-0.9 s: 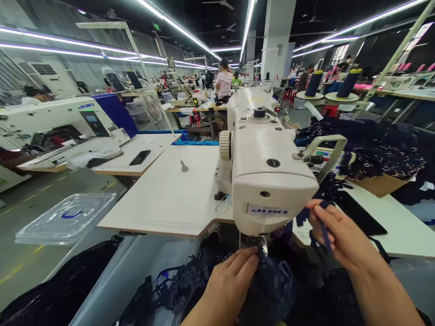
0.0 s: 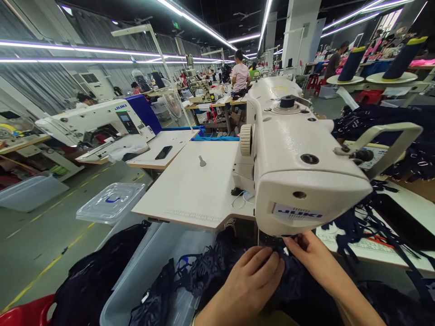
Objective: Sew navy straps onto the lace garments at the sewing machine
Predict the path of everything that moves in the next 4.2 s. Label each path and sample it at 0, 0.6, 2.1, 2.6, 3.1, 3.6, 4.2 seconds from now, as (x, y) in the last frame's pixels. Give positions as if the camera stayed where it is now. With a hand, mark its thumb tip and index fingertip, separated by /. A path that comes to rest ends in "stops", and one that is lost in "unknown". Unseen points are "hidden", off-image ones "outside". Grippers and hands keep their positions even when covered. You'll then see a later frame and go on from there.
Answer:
navy lace garment: (298, 290) (297, 288) (304, 281) (305, 280) (301, 277) (302, 279) (305, 281)
left hand: (274, 278)/(285, 264) (276, 278)/(287, 262) (290, 266)/(286, 245) (291, 265)/(284, 245) (291, 269)/(282, 244) (292, 269)/(285, 246) (294, 266)/(285, 243)
right hand: (283, 235)/(284, 235) (283, 236)/(281, 235) (278, 223)/(278, 223) (277, 219)/(277, 215) (274, 221)/(272, 218) (285, 223)/(278, 226) (281, 220)/(275, 221)

